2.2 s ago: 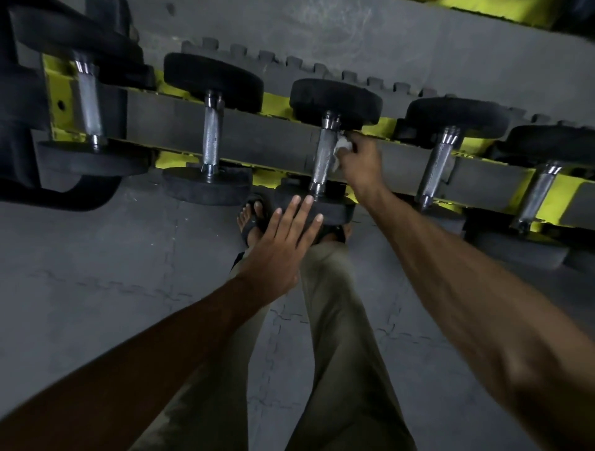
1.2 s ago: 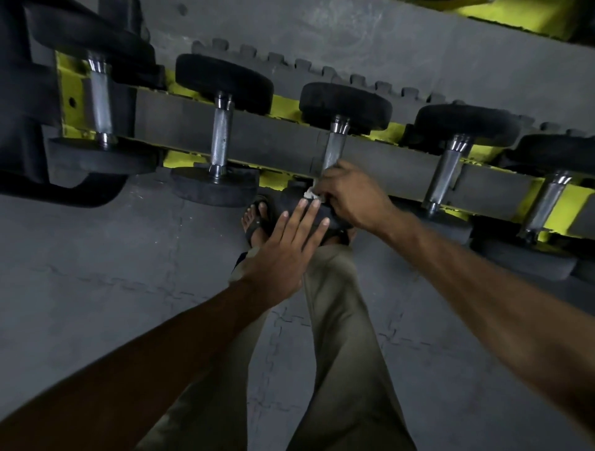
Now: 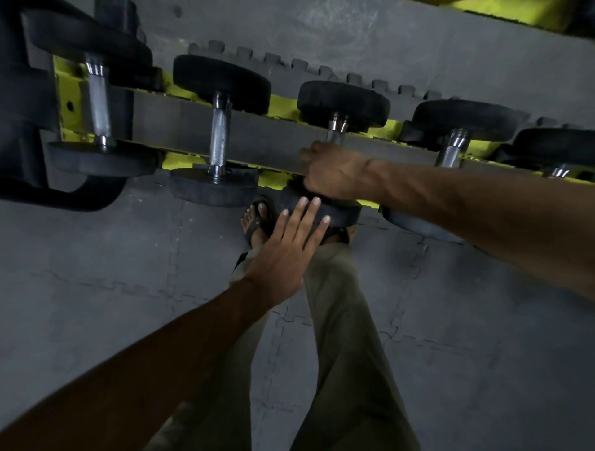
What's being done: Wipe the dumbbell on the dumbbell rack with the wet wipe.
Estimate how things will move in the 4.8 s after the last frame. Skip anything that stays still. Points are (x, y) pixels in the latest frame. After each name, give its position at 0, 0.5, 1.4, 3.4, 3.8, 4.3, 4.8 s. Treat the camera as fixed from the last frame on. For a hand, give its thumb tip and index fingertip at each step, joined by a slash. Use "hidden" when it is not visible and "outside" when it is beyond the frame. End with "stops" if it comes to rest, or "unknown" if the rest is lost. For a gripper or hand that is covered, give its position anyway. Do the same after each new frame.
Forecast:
white wet wipe: (312, 148) (317, 143) (346, 132) hidden (337, 173) (343, 157) (346, 140)
left hand: (311, 265)/(321, 211) (310, 260)/(321, 210) (308, 265)/(320, 211) (307, 261)/(320, 210) (315, 278)/(320, 211) (328, 277)/(322, 214) (328, 278)/(322, 214)
right hand: (322, 189)/(323, 183) (332, 151)/(327, 141) (352, 135)/(341, 139) (333, 180)/(323, 176) (339, 164)/(334, 173) (350, 160)/(342, 158) (349, 132)/(343, 133)

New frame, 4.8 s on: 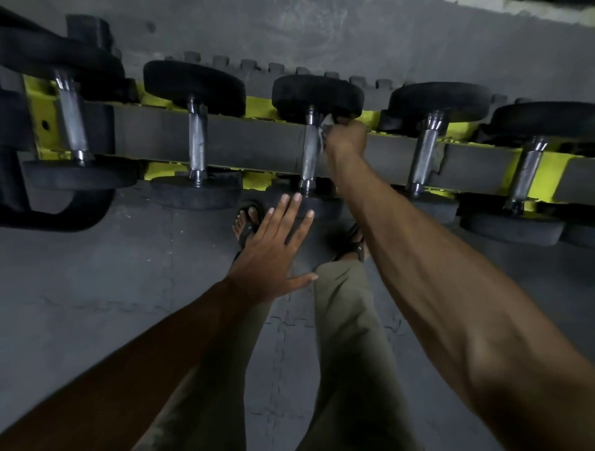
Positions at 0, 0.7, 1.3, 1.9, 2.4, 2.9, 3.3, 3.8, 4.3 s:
white wet wipe: (324, 133) hidden hidden hidden hidden (429, 173) (427, 191) (429, 164) (432, 136)
left hand: (318, 272)/(306, 208) (313, 271)/(306, 210) (326, 275)/(315, 219) (424, 280)/(430, 218) (421, 280)/(431, 217) (414, 281)/(427, 217) (414, 281)/(429, 217) (415, 282)/(429, 216) (422, 272)/(430, 215)
right hand: (326, 124)/(320, 126) (296, 156)/(305, 153) (302, 183)/(299, 185) (427, 185)/(413, 184) (431, 196)/(419, 190) (434, 188)/(418, 182) (429, 191)/(423, 191) (407, 179)/(418, 182) (428, 171)/(427, 169)

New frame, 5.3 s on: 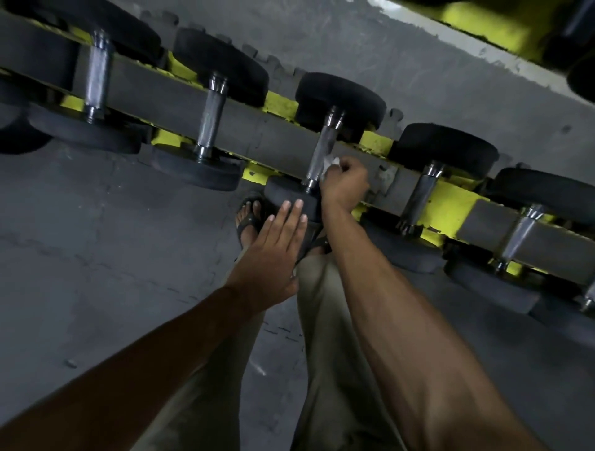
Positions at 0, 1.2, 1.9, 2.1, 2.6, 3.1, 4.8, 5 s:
white wet wipe: (330, 166) (319, 149) (322, 135) (322, 131) (324, 120) hidden hidden hidden
left hand: (304, 272)/(299, 211) (298, 274)/(297, 211) (294, 270)/(298, 210) (294, 269)/(297, 210) (289, 270)/(298, 212) (291, 270)/(297, 212) (285, 272)/(297, 212) (291, 275)/(298, 212)
right hand: (337, 167)/(333, 159) (326, 156)/(321, 139) (317, 135)/(320, 145) (300, 172)/(307, 173) (334, 132)/(330, 119) (343, 140)/(343, 134) unknown

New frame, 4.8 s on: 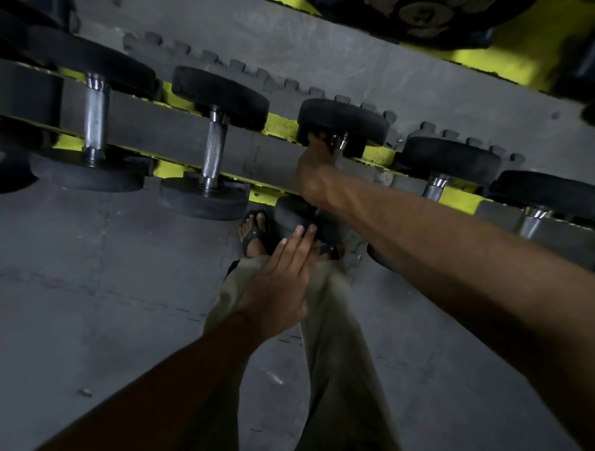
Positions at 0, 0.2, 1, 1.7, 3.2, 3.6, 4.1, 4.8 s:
white wet wipe: hidden hidden hidden (342, 150) hidden hidden hidden (319, 191)
left hand: (304, 296)/(310, 236) (310, 299)/(311, 237) (306, 297)/(310, 237) (313, 293)/(312, 237) (306, 284)/(313, 226) (305, 279)/(312, 225) (297, 275)/(310, 224) (293, 280)/(311, 226)

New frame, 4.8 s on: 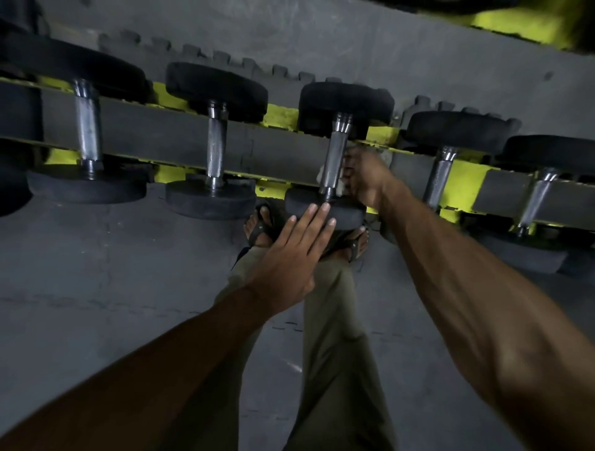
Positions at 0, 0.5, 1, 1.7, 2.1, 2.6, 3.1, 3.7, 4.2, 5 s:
white wet wipe: (327, 179) (338, 191) (434, 175) (437, 198) (439, 209) (445, 211) (445, 167) (448, 160) (450, 155) (443, 169)
left hand: (313, 271)/(326, 215) (319, 270)/(330, 214) (406, 279)/(420, 226) (437, 285)/(445, 236) (436, 282)/(444, 236) (439, 287)/(444, 237) (440, 282)/(443, 236) (432, 285)/(442, 239) (427, 286)/(439, 239) (427, 292)/(425, 249)
right hand: (349, 155)/(335, 159) (342, 191)/(336, 190) (442, 177)/(430, 173) (432, 204)/(431, 206) (442, 213)/(442, 207) (445, 217)/(445, 211) (441, 206)/(434, 206) (446, 187)/(432, 169) (456, 186)/(441, 166) (430, 188)/(457, 161)

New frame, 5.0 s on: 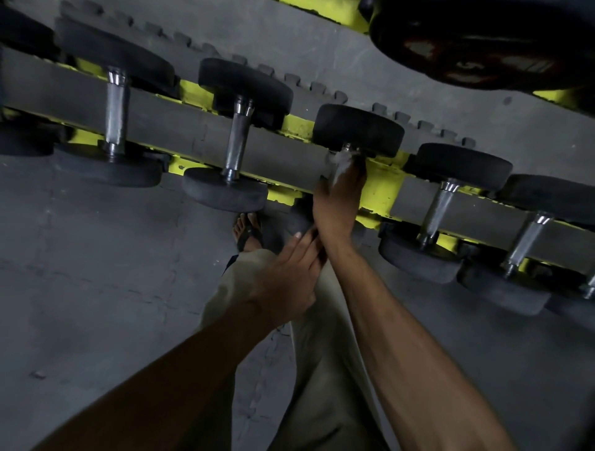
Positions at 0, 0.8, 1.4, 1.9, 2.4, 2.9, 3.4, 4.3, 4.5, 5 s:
white wet wipe: (340, 164) (344, 161) (335, 162) (332, 158) (335, 164) (339, 174) (328, 192) (332, 188) (356, 159) (342, 155)
left hand: (312, 285)/(317, 242) (307, 283)/(319, 238) (306, 280)/(321, 239) (307, 284)/(320, 237) (306, 274)/(321, 240) (308, 275)/(320, 239) (308, 276)/(320, 238) (305, 278)/(320, 240) (303, 276)/(320, 240) (305, 282)/(321, 238)
right hand: (326, 181)/(356, 158) (334, 184)/(359, 154) (313, 197)/(340, 158) (318, 196)/(328, 199) (349, 195)/(330, 177) (342, 202)/(344, 168) (328, 192)/(328, 201) (336, 220)/(333, 199) (372, 203)/(358, 171) (372, 187)/(354, 164)

